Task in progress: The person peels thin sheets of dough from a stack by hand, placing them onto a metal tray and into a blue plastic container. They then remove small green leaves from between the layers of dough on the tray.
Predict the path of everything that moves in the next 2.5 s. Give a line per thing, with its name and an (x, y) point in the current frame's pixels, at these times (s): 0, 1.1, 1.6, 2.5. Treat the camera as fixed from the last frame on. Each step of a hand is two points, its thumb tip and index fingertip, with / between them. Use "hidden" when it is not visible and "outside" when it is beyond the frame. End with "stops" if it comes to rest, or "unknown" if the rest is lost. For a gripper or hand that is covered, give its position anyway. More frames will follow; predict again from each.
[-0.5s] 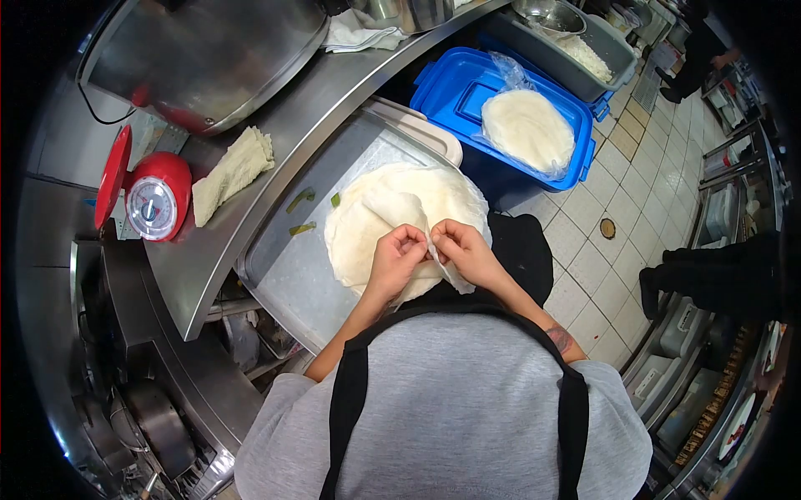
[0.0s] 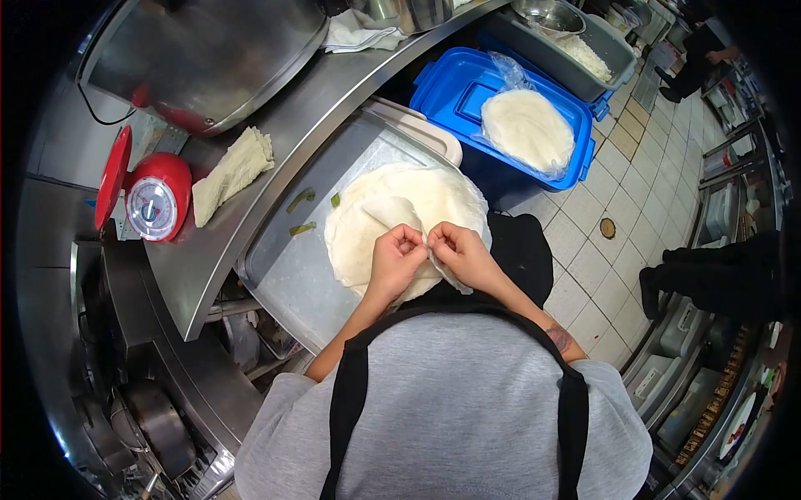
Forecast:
left hand: (423, 248)/(421, 244) (391, 221)/(395, 226) (424, 235)/(430, 230) (426, 247)/(422, 243)

